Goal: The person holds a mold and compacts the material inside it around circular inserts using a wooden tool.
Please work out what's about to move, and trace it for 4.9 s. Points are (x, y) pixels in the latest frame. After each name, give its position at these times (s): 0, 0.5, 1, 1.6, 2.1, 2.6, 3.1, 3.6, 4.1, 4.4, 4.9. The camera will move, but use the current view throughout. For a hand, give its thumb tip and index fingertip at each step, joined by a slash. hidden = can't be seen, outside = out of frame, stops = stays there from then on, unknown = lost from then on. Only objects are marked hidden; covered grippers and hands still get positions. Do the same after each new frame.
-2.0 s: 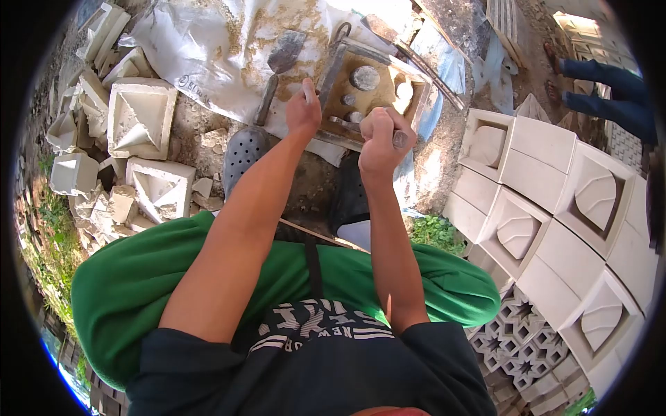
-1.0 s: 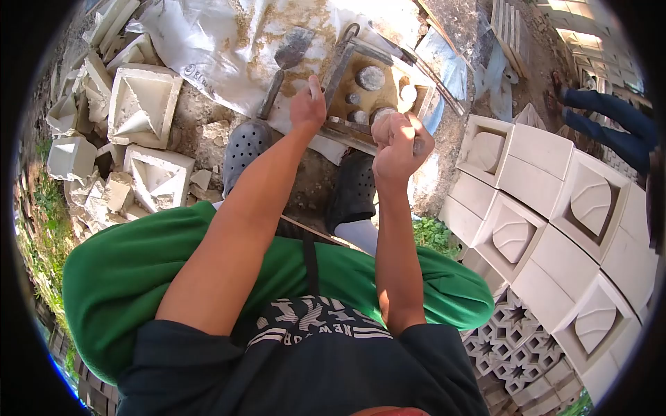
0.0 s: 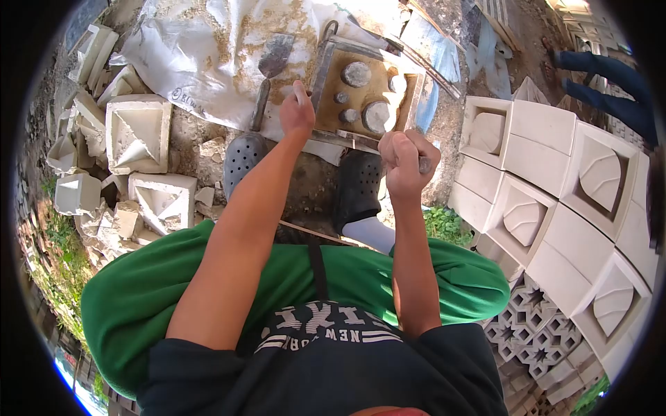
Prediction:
wooden tamping tool with flat head: (383, 147) (397, 145) (413, 140) (405, 146) (395, 153) (385, 159) (370, 158) (358, 157) (350, 154) (352, 151) (379, 151)
left hand: (299, 81)/(309, 97) (321, 86)/(315, 91) (319, 85)/(313, 93) (318, 84)/(313, 94) (318, 84)/(313, 101) (317, 84)/(314, 100) (317, 84)/(314, 100) (317, 86)/(313, 104) (311, 83)/(310, 98) stops
right hand: (396, 137)/(396, 161) (412, 140)/(410, 160) (425, 142)/(422, 155) (422, 154)/(420, 170) (415, 174)/(415, 189) (407, 178)/(406, 194) (389, 180)/(387, 196) (368, 182)/(369, 192) (355, 169)/(359, 183) (359, 165)/(361, 179) (400, 155)/(395, 173)

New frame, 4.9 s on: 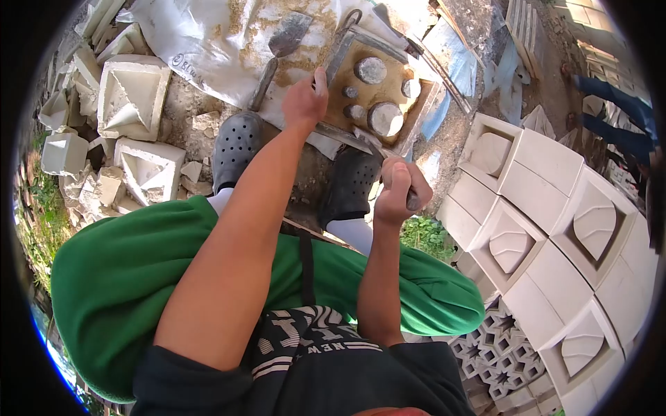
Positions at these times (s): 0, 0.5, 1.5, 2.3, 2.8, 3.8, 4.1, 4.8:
wooden tamping tool with flat head: (384, 160) (393, 157) (367, 151) (384, 164) (374, 174) (364, 167) (389, 176) (439, 193)
left hand: (321, 70)/(318, 86) (322, 71)/(317, 86) (321, 70)/(318, 85) (322, 71)/(317, 86) (323, 70)/(317, 87) (322, 70)/(316, 86) (333, 84)/(326, 69) (352, 128)/(366, 106)
right hand: (405, 170)/(396, 187) (426, 155)/(419, 182) (385, 143)/(376, 162) (397, 182)/(391, 195) (371, 193)/(375, 210) (353, 164)/(359, 185) (399, 176)/(393, 194) (472, 189)/(459, 208)

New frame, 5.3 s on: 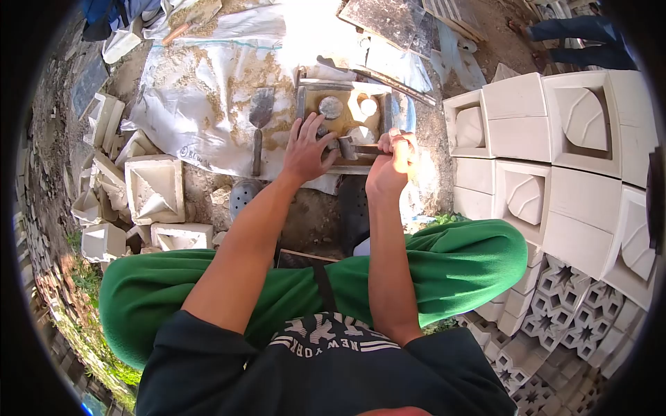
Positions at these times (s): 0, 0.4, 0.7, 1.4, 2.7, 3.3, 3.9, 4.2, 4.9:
wooden tamping tool with flat head: (375, 149) (364, 154) (353, 151) (352, 143) (345, 124) (354, 128) (367, 138) (369, 145) (371, 151)
left hand: (334, 151)/(334, 134) (330, 144)/(331, 128) (328, 144)/(325, 123) (299, 123)/(291, 123) (301, 122)/(298, 129) stops
right hand: (394, 134)/(394, 151) (388, 141)/(388, 162) (368, 122)/(370, 144) (366, 117)/(368, 140) (367, 99)/(378, 127) (373, 109)/(377, 134) (370, 123)/(377, 148) (373, 134)/(379, 155) (383, 142)/(388, 163)

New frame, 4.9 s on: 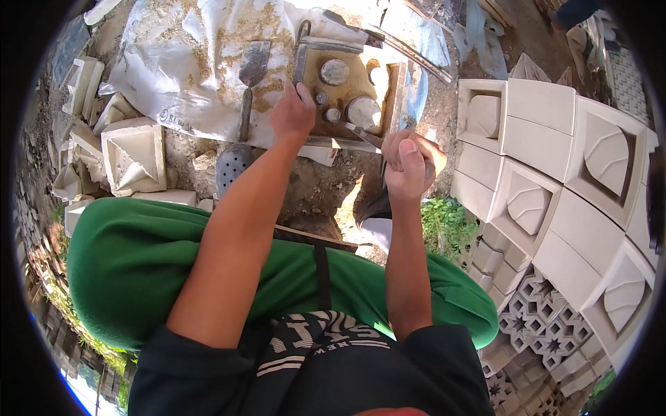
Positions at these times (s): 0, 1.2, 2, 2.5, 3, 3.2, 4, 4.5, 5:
wooden tamping tool with flat head: (383, 145) (355, 138) (354, 135) (362, 137) (379, 148) (369, 142) (366, 150) (347, 145) (339, 137)
right hand: (399, 138)/(400, 160) (367, 129)/(375, 147) (361, 120)/(367, 141) (388, 108)/(384, 139) (392, 124)/(394, 151) (389, 121)/(392, 149) (391, 138)/(396, 166) (365, 144)/(367, 170) (357, 133)/(351, 149)

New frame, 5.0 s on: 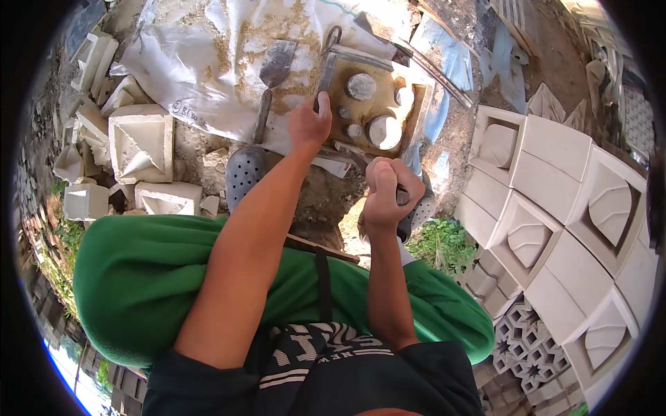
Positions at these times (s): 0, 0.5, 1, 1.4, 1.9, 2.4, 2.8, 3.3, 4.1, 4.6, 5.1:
wooden tamping tool with flat head: (367, 168) (367, 176) (371, 192) (356, 186) (338, 188) (332, 190) (340, 186) (334, 155) (355, 137) (349, 148) (360, 149)
left hand: (324, 94)/(321, 106) (323, 95)/(321, 105) (324, 94)/(322, 104) (324, 95)/(321, 106) (311, 89)/(313, 109) (305, 91)/(311, 107) (306, 96)/(313, 108) stops
right hand: (387, 168)/(377, 181) (389, 191)/(386, 210) (371, 227)/(382, 239) (346, 217)/(360, 228) (329, 217)/(341, 229) (329, 205)/(337, 218) (380, 169)/(359, 194) (363, 138)/(366, 169) (376, 110)/(378, 144) (374, 126)/(376, 159) (380, 126)/(378, 157)

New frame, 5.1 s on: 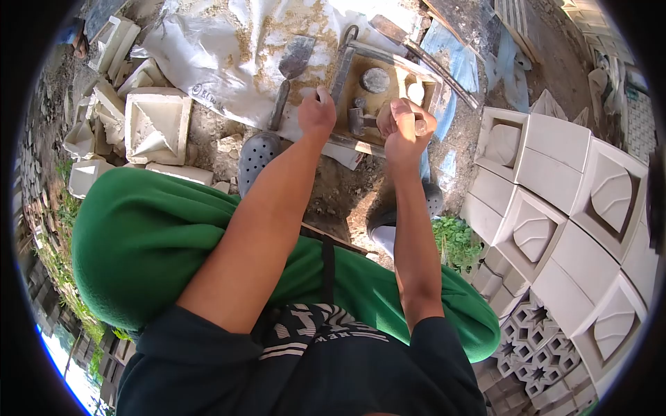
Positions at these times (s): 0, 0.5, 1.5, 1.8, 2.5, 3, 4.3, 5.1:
wooden tamping tool with flat head: (379, 123) (376, 120) (391, 123) (391, 125) (389, 117) (387, 111) (394, 111) (397, 131)
right hand: (398, 102)/(395, 131) (380, 100)/(385, 125) (399, 103)/(401, 130) (405, 100)/(400, 126) (412, 99)/(406, 127) (407, 94)/(404, 121) (414, 93)/(409, 119) (416, 115)/(416, 141)

